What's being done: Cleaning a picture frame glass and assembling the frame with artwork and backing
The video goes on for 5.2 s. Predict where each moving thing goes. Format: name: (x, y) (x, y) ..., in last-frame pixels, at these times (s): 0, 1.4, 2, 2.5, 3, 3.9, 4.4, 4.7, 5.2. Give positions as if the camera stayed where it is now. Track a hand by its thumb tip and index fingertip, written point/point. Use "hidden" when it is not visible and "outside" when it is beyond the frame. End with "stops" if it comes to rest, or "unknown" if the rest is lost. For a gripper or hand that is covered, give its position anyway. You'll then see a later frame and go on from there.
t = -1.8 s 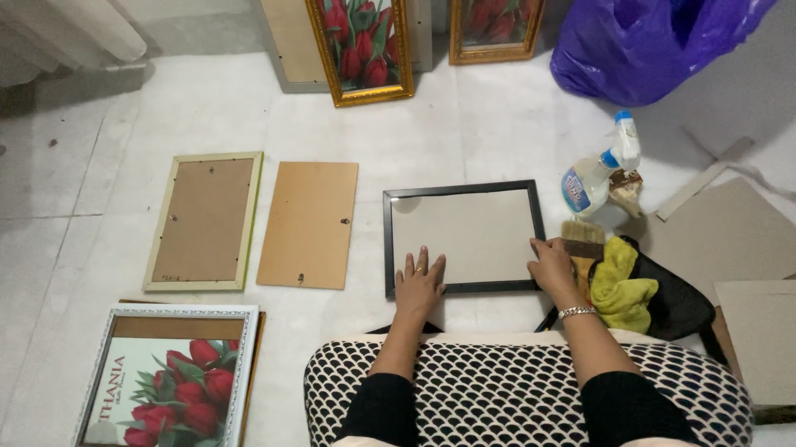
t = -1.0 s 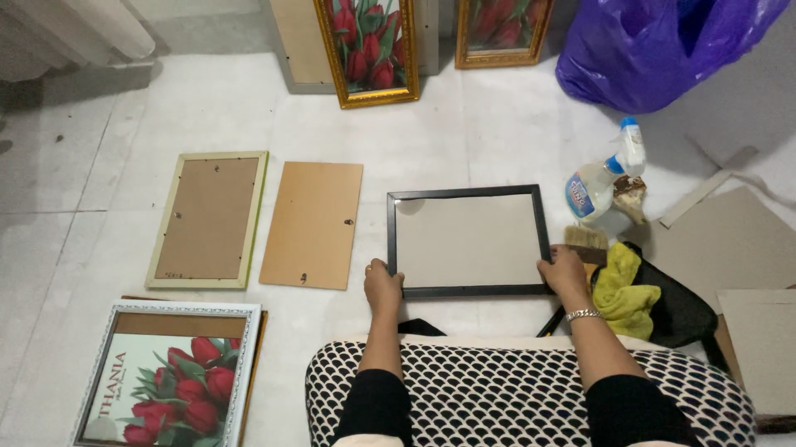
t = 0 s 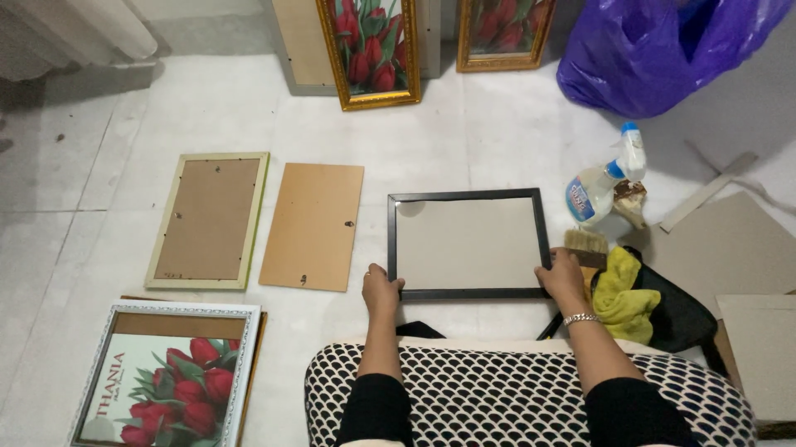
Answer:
tan backing board with metal hangers: (313, 226) (316, 224) (302, 210) (329, 191) (343, 188) (470, 229) (467, 236) (471, 244) (470, 244)
left hand: (404, 282)/(386, 275) (325, 273)/(317, 285) (319, 255)/(301, 259) (327, 255)/(318, 252) (334, 255)/(340, 259) (401, 259)/(400, 261) (396, 268)/(389, 251) stops
right hand: (536, 271)/(551, 254) (526, 256)/(527, 249) (521, 260)/(517, 254) (518, 261)/(513, 256) (516, 262)/(511, 257) (563, 231)/(553, 233) (536, 267)/(540, 262) (536, 274)/(549, 271) (536, 271)/(549, 267)

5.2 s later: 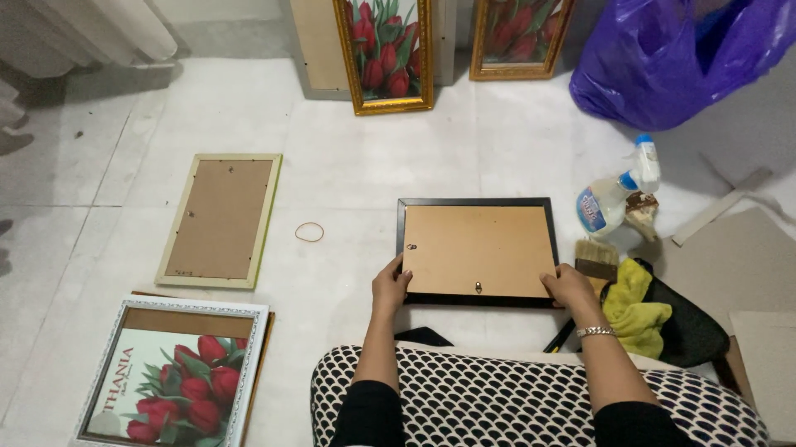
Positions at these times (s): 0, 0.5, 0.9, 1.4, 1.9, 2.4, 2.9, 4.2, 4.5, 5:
left hand: (408, 272)/(401, 257) (412, 275)/(405, 253) (413, 276)/(405, 255) (412, 274)/(404, 254) (413, 274)/(404, 262) (430, 300)/(401, 260) (433, 295)/(405, 259) (405, 277)/(394, 271) (409, 277)/(393, 271) (431, 274)/(405, 247)
right hand: (543, 280)/(556, 276) (545, 278)/(556, 259) (545, 276)/(554, 257) (544, 278)/(551, 257) (539, 284)/(549, 257) (536, 282)/(550, 254) (528, 293)/(554, 254) (532, 286)/(552, 253) (533, 286)/(552, 255) (553, 276)/(566, 268)

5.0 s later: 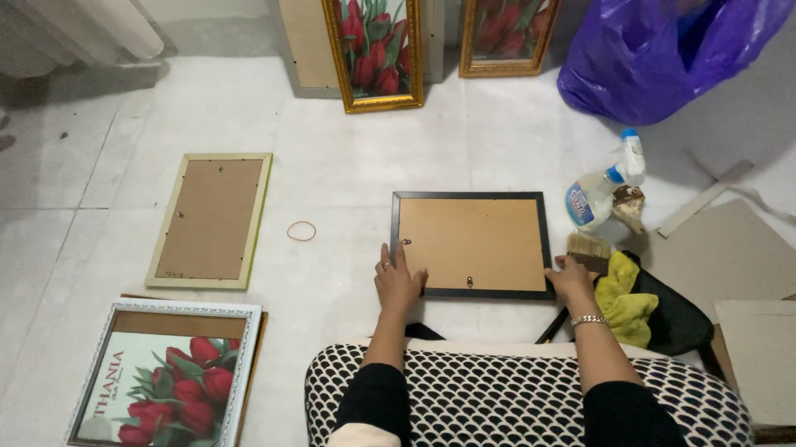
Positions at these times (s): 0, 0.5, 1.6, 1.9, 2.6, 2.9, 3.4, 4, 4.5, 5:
left hand: (424, 270)/(398, 243) (431, 276)/(401, 242) (502, 264)/(496, 215) (503, 247)/(502, 216) (522, 242)/(532, 231) (530, 260)/(533, 237) (457, 246)/(426, 208) (451, 252)/(432, 209) (416, 268)/(406, 245) (409, 279)/(386, 258)
right hand: (545, 270)/(557, 261) (536, 275)/(554, 259) (528, 260)/(549, 244) (525, 256)/(543, 243) (541, 256)/(547, 242) (539, 257)/(541, 244) (531, 259)/(538, 247) (533, 259)/(540, 247) (534, 269)/(542, 254) (570, 265)/(573, 258)

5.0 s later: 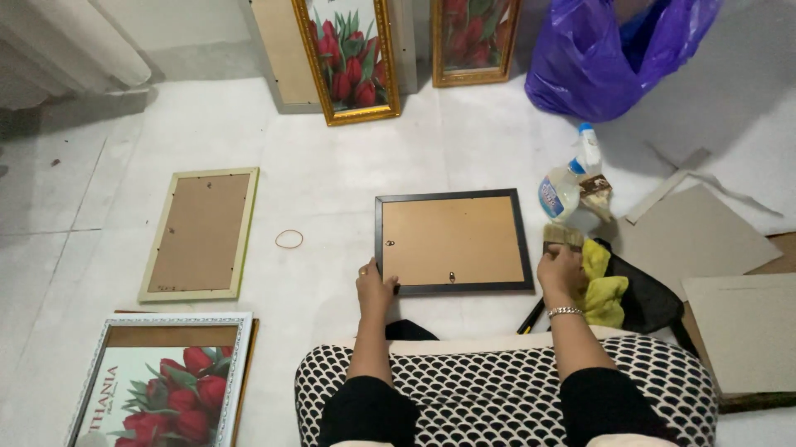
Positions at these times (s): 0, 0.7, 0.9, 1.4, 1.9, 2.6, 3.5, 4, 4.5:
wide paintbrush with red-tipped handle: (562, 248) (548, 239) (533, 238) (474, 255) (421, 275) (572, 239) (534, 195) (512, 187) (383, 190)
left hand: (396, 277)/(374, 259) (390, 285)/(377, 277) (386, 274)/(363, 265) (367, 262)/(347, 262) (369, 256)/(348, 260) (394, 268)/(344, 256) (399, 275)/(344, 256) stops
right hand: (547, 256)/(550, 250) (556, 250)/(558, 248) (538, 246)/(547, 238) (460, 252)/(468, 259) (423, 262)/(430, 268) (561, 242)/(568, 242) (531, 190)/(535, 188) (504, 180)/(510, 183) (380, 178)/(383, 180)

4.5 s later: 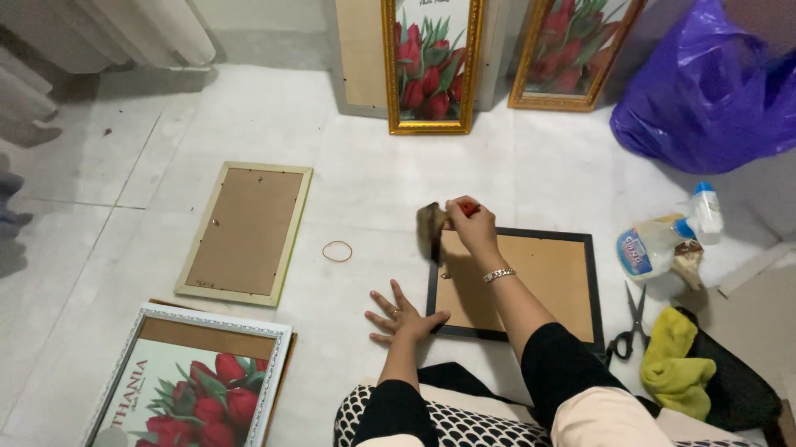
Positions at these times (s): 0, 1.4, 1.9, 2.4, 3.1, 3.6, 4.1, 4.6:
wide paintbrush with red-tipped handle: (444, 220) (613, 300) (434, 243) (625, 233) (462, 235) (547, 321) (632, 291) (613, 323)
left hand: (448, 313)/(390, 281) (418, 284)/(386, 282) (427, 291)/(386, 282) (434, 296)/(388, 281) (425, 287)/(388, 281) (419, 285)/(385, 283) (441, 301)/(386, 283) (442, 306)/(386, 281)
right hand: (443, 207)/(445, 208) (602, 291)/(607, 297) (438, 234)/(438, 237) (617, 224)/(623, 231) (465, 225)/(466, 231) (557, 305)/(560, 305) (631, 284)/(633, 283) (609, 302)/(616, 317)

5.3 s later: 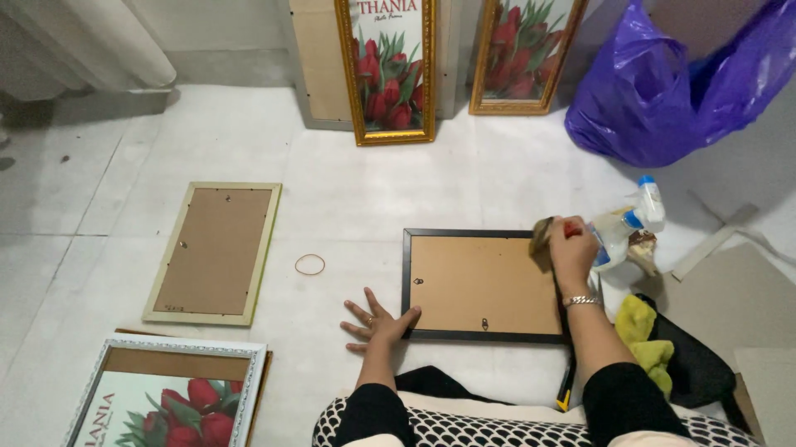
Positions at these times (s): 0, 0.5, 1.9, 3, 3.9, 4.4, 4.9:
wide paintbrush with red-tipped handle: (552, 233) (419, 242) (576, 296) (578, 253) (434, 252) (509, 324) (587, 288)
left hand: (419, 306)/(364, 289) (404, 293)/(365, 290) (422, 313)/(364, 291) (422, 312)/(362, 291) (399, 289)/(365, 289) (394, 291)/(364, 292) (401, 293)/(364, 293)
right hand: (558, 221)/(561, 228) (418, 228)/(419, 235) (574, 284)/(583, 291) (569, 264)/(570, 257) (441, 247)/(438, 247) (516, 316)/(512, 317) (587, 283)/(588, 282)

